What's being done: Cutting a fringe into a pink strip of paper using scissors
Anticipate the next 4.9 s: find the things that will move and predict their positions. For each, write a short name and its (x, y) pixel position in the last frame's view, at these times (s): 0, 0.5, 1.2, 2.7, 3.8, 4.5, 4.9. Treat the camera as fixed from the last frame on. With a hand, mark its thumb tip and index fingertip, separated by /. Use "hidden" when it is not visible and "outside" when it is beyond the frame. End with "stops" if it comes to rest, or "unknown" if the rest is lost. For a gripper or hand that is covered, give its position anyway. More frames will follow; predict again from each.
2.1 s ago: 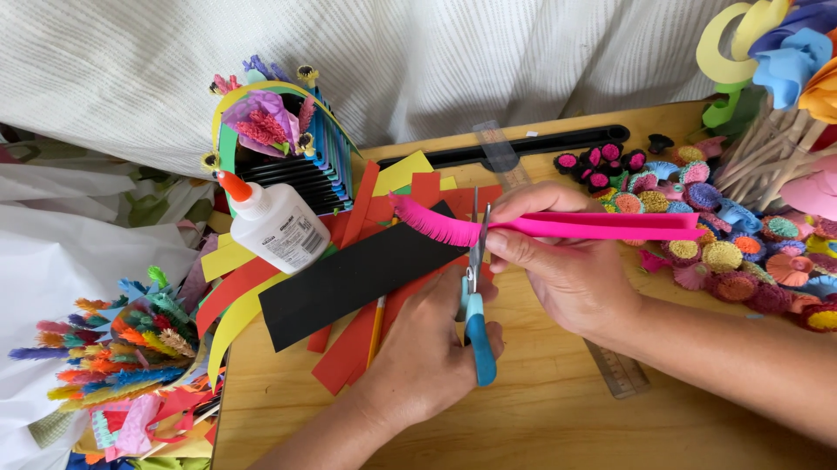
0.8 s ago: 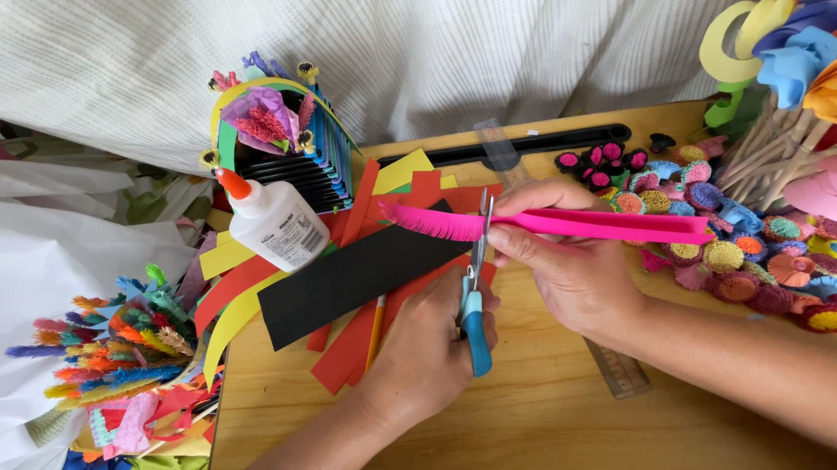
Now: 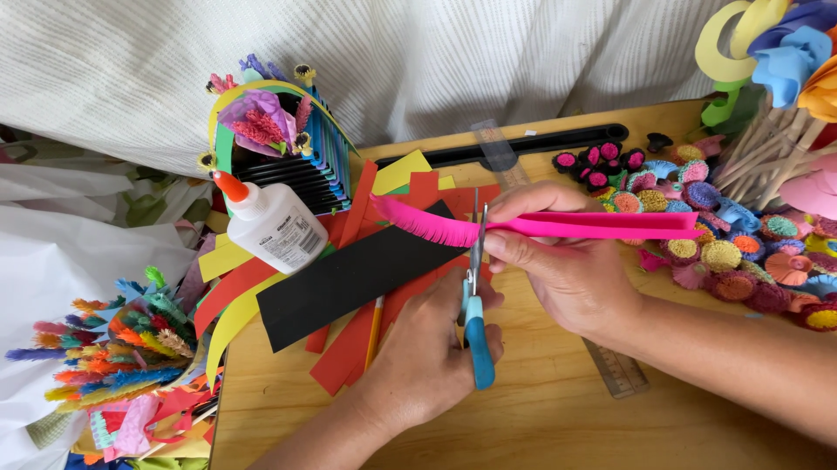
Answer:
left hand: (495, 332)/(496, 290) (494, 335)/(491, 297) (484, 323)/(488, 300) (480, 322)/(482, 306) (491, 336)/(492, 290) (490, 328)/(495, 299) (492, 333)/(497, 282)

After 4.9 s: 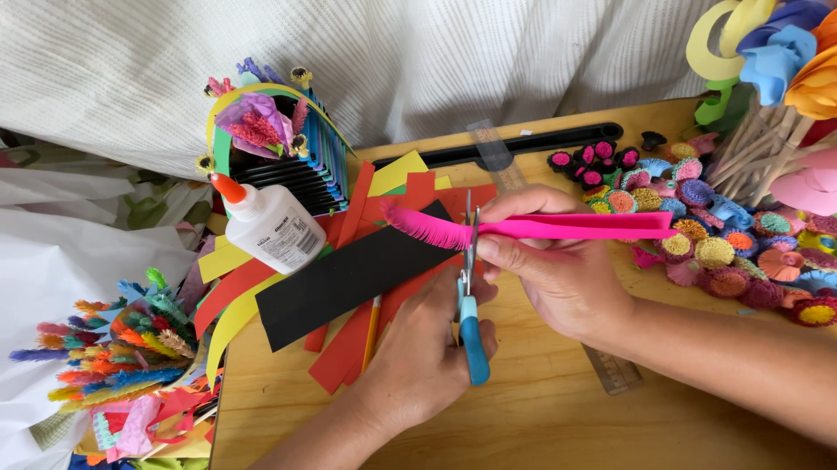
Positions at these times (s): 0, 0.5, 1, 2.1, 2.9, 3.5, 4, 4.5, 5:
left hand: (486, 330)/(492, 281) (486, 329)/(486, 289) (487, 328)/(490, 289) (478, 322)/(477, 301) (486, 334)/(486, 294) stops

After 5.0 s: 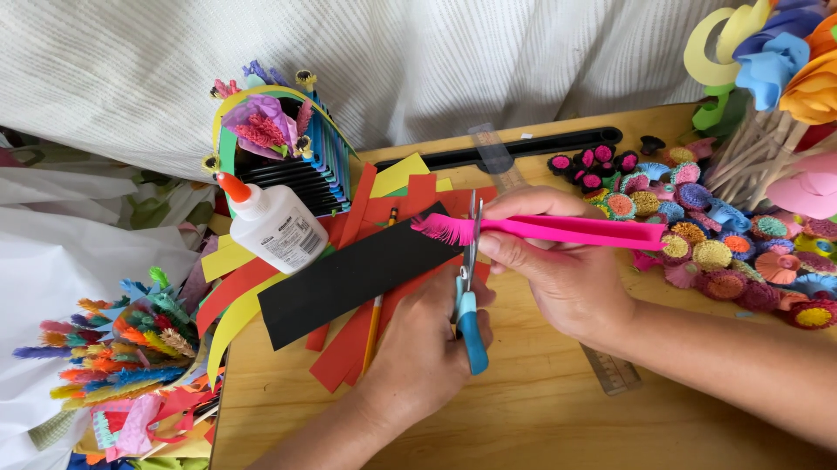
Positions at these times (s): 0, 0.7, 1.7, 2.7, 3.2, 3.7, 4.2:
left hand: (482, 322)/(483, 297) (489, 331)/(496, 280) (485, 330)/(489, 296) (480, 327)/(481, 305) stops

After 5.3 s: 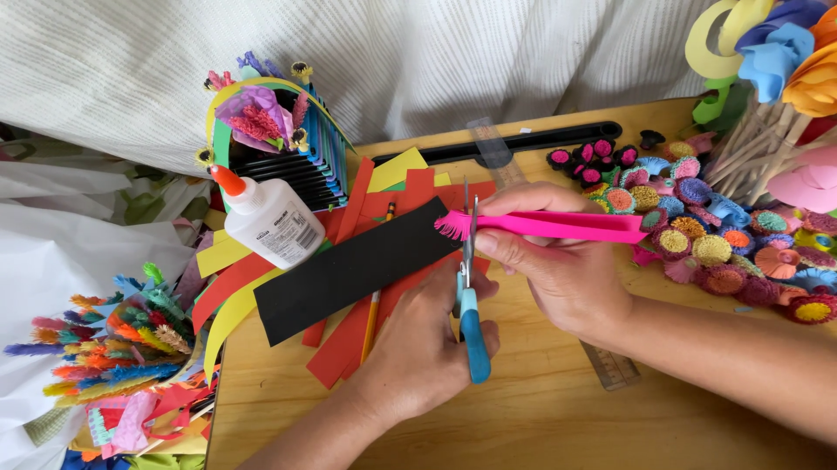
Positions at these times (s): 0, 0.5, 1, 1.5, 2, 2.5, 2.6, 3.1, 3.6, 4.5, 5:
blue-handled scissors: (467, 287) (466, 287) (467, 287) (466, 285) (463, 285) (464, 286) (466, 287) (469, 289) (467, 289) (393, 232) (391, 218)
pink paper strip: (524, 225) (524, 223) (523, 219) (524, 218) (522, 218) (522, 221) (522, 222) (521, 224) (520, 222) (525, 187) (500, 219)
left hand: (487, 329)/(492, 280) (488, 326)/(488, 278) (486, 326)/(490, 292) (482, 328)/(486, 298) (477, 330)/(485, 300) (480, 319)/(482, 292) (488, 328)/(489, 284) (488, 331)/(490, 283) (488, 329)/(490, 290) (449, 274)/(406, 241) (436, 248)/(411, 222)
right hand: (477, 240)/(487, 215) (477, 240)/(483, 217) (479, 237)/(487, 211) (482, 234)/(490, 209) (478, 232)/(488, 209) (477, 234)/(487, 211) (478, 240)/(485, 216) (478, 244)/(488, 216) (477, 243)/(486, 215) (503, 188)/(486, 174) (475, 228)/(456, 220)

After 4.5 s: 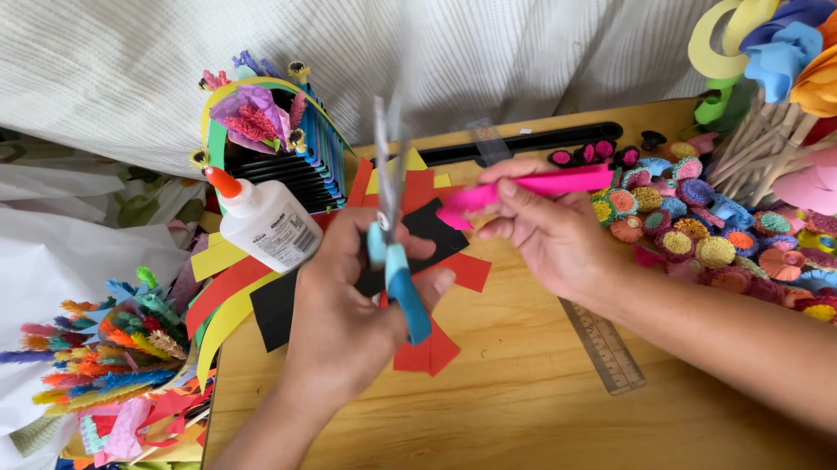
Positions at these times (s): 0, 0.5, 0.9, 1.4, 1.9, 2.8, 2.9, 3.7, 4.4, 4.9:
blue-handled scissors: (391, 235) (389, 221) (401, 221) (381, 214) (385, 221) (440, 268) (453, 274) (469, 285) stops
pink paper strip: (526, 188) (500, 221) (499, 215) (506, 214) (506, 219) (538, 170) (541, 170) (534, 201) (521, 215) (521, 215)
left hand: (449, 278)/(404, 245) (435, 251)/(409, 225) (441, 261)/(417, 231) (430, 256)/(406, 229) (436, 263)/(405, 227) (483, 307)/(469, 275) (485, 319)/(479, 276) (492, 330)/(487, 284) (492, 329)/(486, 287) (487, 323)/(486, 291)
right hand: (503, 190)/(485, 175) (475, 230)/(455, 222) (470, 227)/(453, 215) (473, 231)/(469, 209) (480, 232)/(470, 218) (511, 169)/(517, 156) (514, 168)/(517, 156) (500, 218)/(512, 192) (489, 234)/(498, 209) (490, 234)/(499, 208)

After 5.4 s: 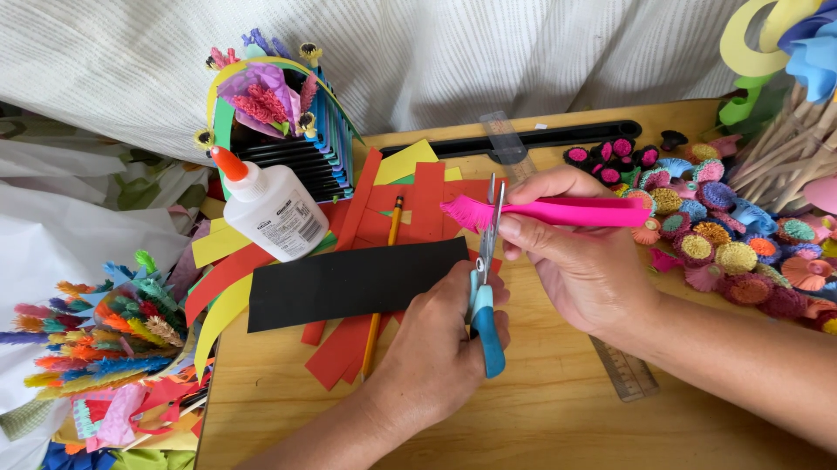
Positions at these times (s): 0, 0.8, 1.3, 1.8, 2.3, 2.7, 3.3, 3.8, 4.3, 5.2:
left hand: (499, 318)/(499, 297) (505, 332)/(504, 293) (505, 333)/(497, 299) (499, 327)/(498, 297) (501, 333)/(498, 295) (498, 326)/(497, 295) (495, 323)/(497, 304) (487, 318)/(492, 305) (480, 331)/(497, 308) (485, 334)/(491, 309)

